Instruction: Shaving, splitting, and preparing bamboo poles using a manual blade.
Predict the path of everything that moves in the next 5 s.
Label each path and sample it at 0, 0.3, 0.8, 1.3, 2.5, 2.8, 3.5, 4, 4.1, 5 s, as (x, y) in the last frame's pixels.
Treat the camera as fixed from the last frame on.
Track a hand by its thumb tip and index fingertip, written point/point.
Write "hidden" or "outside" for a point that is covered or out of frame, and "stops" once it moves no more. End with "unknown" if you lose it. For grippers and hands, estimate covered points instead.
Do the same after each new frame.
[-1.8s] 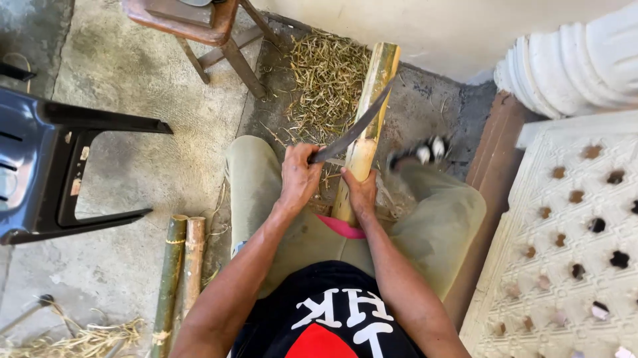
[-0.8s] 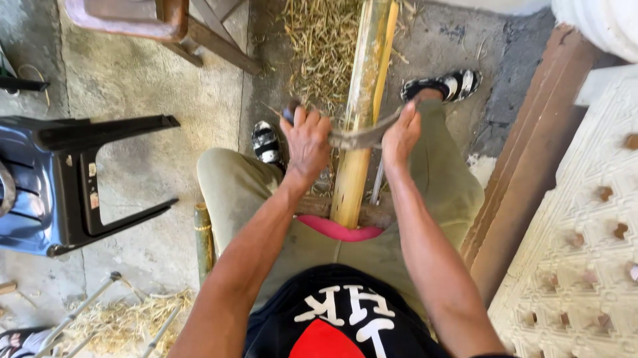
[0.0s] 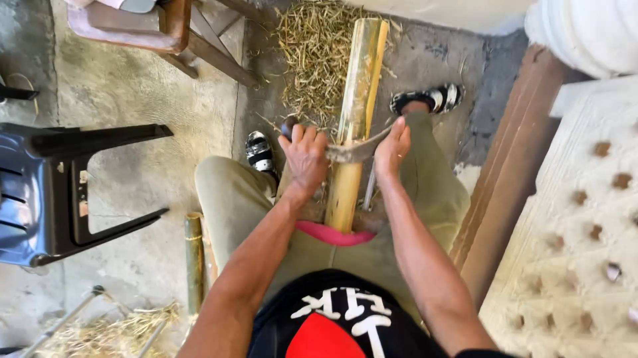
curved metal blade with dark handle: (347, 153) (345, 158) (357, 129) (346, 142) (350, 137) (354, 114) (348, 131) (343, 160) (345, 136) (346, 157)
left hand: (320, 153)/(322, 154) (316, 161)/(319, 158) (324, 117)/(326, 114) (320, 133)/(320, 136) (322, 119)/(322, 121) (327, 101)/(326, 103) (324, 104)/(322, 109) (317, 137)/(318, 137) (318, 125)/(321, 123) (315, 146)/(317, 143)
right hand: (403, 125)/(392, 138) (399, 122)/(389, 135) (413, 87)/(403, 98) (402, 111)/(392, 125) (404, 108)/(393, 118) (407, 96)/(393, 110) (401, 108)/(388, 115) (398, 131)/(390, 143) (403, 109)/(394, 124) (399, 126)/(391, 139)

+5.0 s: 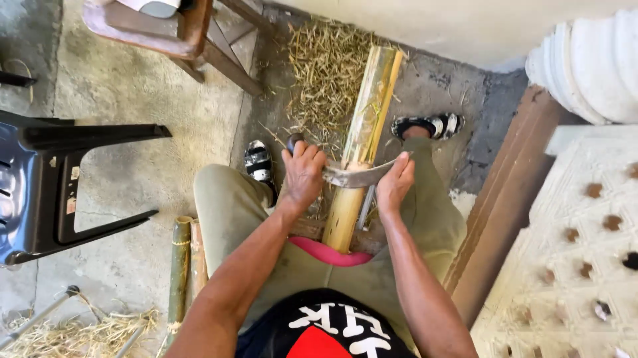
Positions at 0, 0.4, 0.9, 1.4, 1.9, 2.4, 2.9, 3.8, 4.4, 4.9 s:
curved metal blade with dark handle: (349, 178) (353, 158) (350, 174) (356, 153) (352, 163) (353, 151) (349, 147) (348, 151) (357, 109) (356, 113)
left hand: (320, 164)/(322, 162) (324, 144)/(327, 143) (323, 161)/(326, 160) (333, 133)/(331, 139) (326, 149)/(327, 149) (323, 137)/(329, 136) (330, 126)/(328, 129) (327, 130)/(327, 132) (341, 81)/(334, 86) (338, 87)/(332, 92)
right hand: (404, 152)/(394, 164) (411, 130)/(404, 140) (408, 145)/(400, 157) (414, 122)/(404, 131) (408, 133)/(402, 147) (412, 129)/(400, 142) (410, 128)/(398, 138) (405, 133)/(393, 145) (419, 98)/(407, 102) (417, 93)/(401, 103)

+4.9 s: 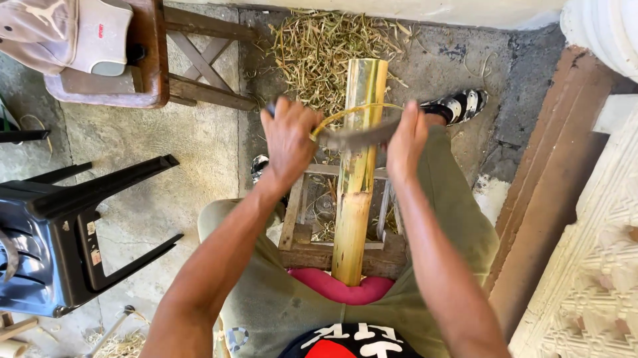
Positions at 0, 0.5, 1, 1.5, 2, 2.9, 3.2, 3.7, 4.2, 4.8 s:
curved metal blade with dark handle: (345, 139) (344, 107) (341, 182) (350, 65) (342, 166) (344, 151) (341, 56) (336, 192) (346, 79) (342, 169)
left hand: (318, 115)/(313, 121) (322, 77)/(316, 86) (317, 154)/(314, 157) (324, 41)/(318, 53) (319, 140)/(312, 144) (318, 122)/(311, 124) (319, 30)/(309, 43) (310, 168)/(306, 177) (314, 64)/(313, 72) (310, 147)/(307, 159)
right hand: (415, 104)/(399, 115) (422, 76)/(405, 84) (403, 159)/(389, 166) (428, 39)/(412, 56) (406, 148)/(393, 157) (407, 132)/(393, 143) (418, 39)/(400, 51) (393, 152)/(391, 165) (416, 21)/(406, 44) (395, 122)/(391, 136)

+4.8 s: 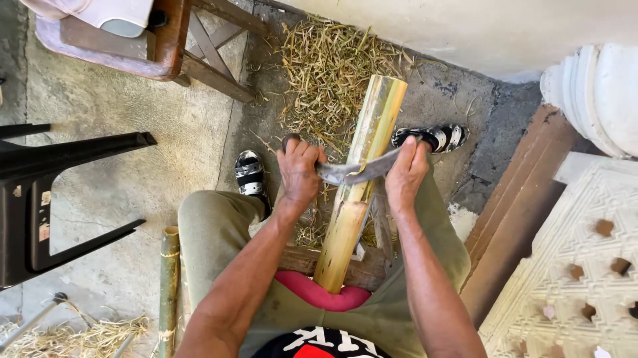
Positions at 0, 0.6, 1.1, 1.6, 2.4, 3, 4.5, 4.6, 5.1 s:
curved metal blade with dark handle: (351, 174) (364, 142) (353, 156) (358, 148) (374, 104) (361, 80) (342, 178) (342, 180) (333, 199)
left hand: (323, 147)/(317, 159) (335, 127)/(333, 138) (326, 138)/(325, 145) (334, 135)/(329, 148) (337, 97)/(342, 97) (339, 85)/(323, 95) (324, 204)/(307, 212) (323, 206)/(307, 213) (315, 224)/(297, 231)
right hand: (411, 138)/(403, 150) (431, 96)/(419, 114) (415, 115)/(403, 128) (421, 99)/(408, 114) (435, 51)/(428, 74) (464, 53)/(446, 76) (385, 175)/(394, 173) (383, 178)/(392, 177) (376, 198)/(384, 195)

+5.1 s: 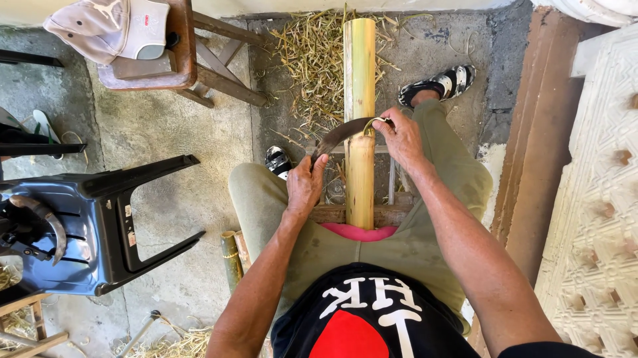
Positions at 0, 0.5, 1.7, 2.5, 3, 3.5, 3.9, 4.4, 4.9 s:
curved metal blade with dark handle: (337, 134) (337, 147) (345, 150) (344, 136) (341, 132) (345, 144) (322, 167) (314, 171) (319, 179)
left hand: (325, 157)/(314, 171) (328, 176)/(325, 196) (332, 176)/(321, 190) (333, 161)/(322, 176) (331, 157)/(321, 172) (334, 169)/(323, 184) (309, 202)/(315, 219) (314, 192)/(315, 204) (325, 199)/(325, 213)
right hand: (374, 123)/(382, 121) (372, 130)/(377, 128) (379, 137)/(381, 134) (379, 123)/(381, 120) (379, 121)/(377, 122) (379, 132)/(383, 127) (366, 147)/(372, 137) (303, 146)/(323, 161) (309, 147)/(326, 163)

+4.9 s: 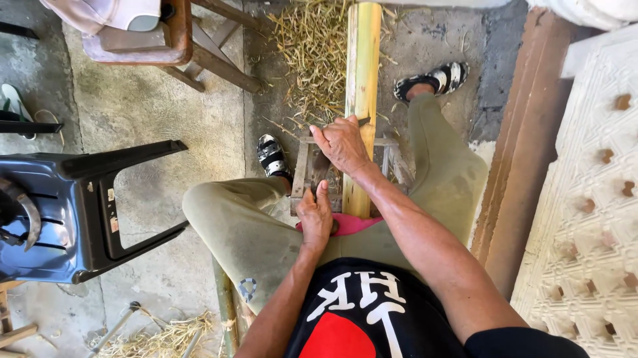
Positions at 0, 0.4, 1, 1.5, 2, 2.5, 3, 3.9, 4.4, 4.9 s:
curved metal blade with dark handle: (320, 163) (316, 177) (319, 159) (317, 154) (314, 184) (315, 160) (314, 178) (312, 160) stops
left hand: (325, 183)/(324, 198) (318, 198)/(321, 216) (324, 180)/(321, 196) (317, 174)/(312, 193) (313, 200)/(311, 213) (315, 180)/(309, 197) (314, 200)/(309, 221) (313, 181)/(314, 198) (320, 174)/(316, 188) (316, 176)/(313, 196)
right hand: (311, 129)/(328, 146) (309, 153)/(329, 171) (310, 128)/(328, 148) (309, 123)/(328, 144) (313, 144)/(329, 166) (308, 122)/(325, 143) (309, 141)/(327, 163) (303, 126)/(322, 148) (310, 122)/(327, 143) (306, 115)/(325, 136)

